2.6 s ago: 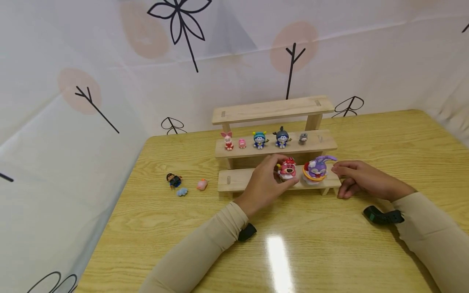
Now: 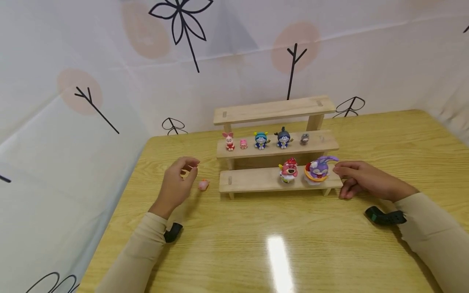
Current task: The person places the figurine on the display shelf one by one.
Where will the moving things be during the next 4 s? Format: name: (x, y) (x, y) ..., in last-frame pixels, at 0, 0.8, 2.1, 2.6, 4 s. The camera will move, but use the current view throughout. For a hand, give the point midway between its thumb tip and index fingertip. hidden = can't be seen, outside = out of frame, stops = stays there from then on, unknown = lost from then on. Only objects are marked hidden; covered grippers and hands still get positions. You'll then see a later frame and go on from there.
left hand: (204, 165) (213, 180) (213, 183) (214, 184) (212, 180)

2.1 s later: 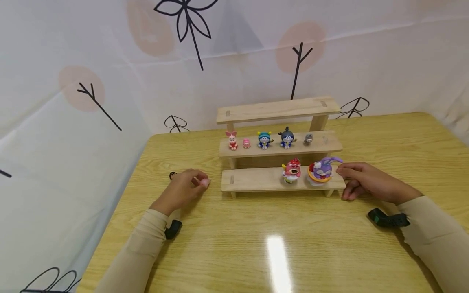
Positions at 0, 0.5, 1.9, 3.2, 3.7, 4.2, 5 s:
small round pink figurine: (206, 183) (206, 182) (205, 178) (209, 167) (218, 170) (241, 172) (265, 174)
left hand: (215, 182) (216, 183) (214, 179) (217, 169) (228, 170) (251, 174) (277, 176)

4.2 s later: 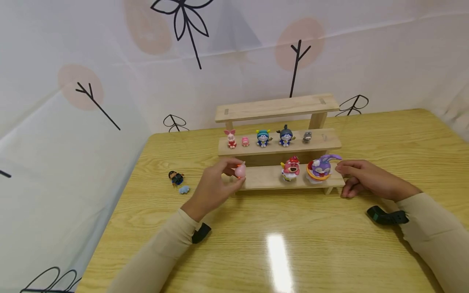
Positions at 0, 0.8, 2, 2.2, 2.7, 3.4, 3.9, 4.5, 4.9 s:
small round pink figurine: (240, 171) (264, 173) (269, 174) stops
left hand: (250, 172) (276, 174) (281, 173) (283, 173) (284, 171) (283, 172) (263, 171) (215, 161) (196, 159)

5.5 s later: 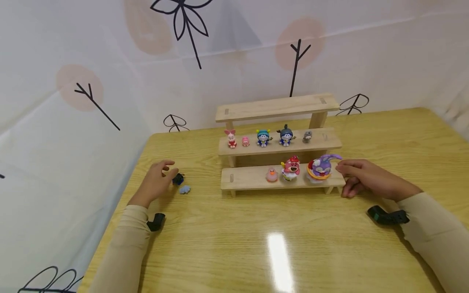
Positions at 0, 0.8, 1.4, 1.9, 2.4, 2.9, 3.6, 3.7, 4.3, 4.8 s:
boy figure in blue shirt: (177, 178) (176, 178) (179, 176) (179, 174) (183, 171) (193, 170) (216, 172) (221, 172) (244, 168) (253, 173)
left hand: (182, 167) (182, 173) (186, 173) (186, 171) (191, 169) (201, 168) (226, 171) (232, 171) (255, 167) (263, 173)

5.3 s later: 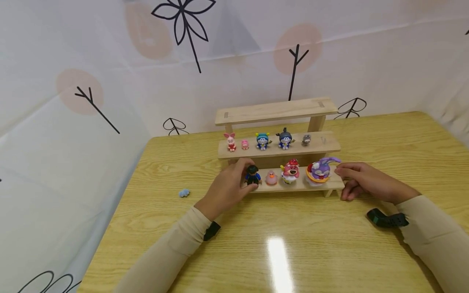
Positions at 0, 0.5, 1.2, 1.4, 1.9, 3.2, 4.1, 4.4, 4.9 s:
small light blue figurine: (184, 193) (184, 193) (184, 193) (184, 193) (184, 193) (185, 193) (193, 189) (198, 188) (209, 186)
left hand: (263, 175) (264, 174) (237, 166) (225, 166) (202, 169) (193, 195) (201, 193) (208, 192) (218, 189)

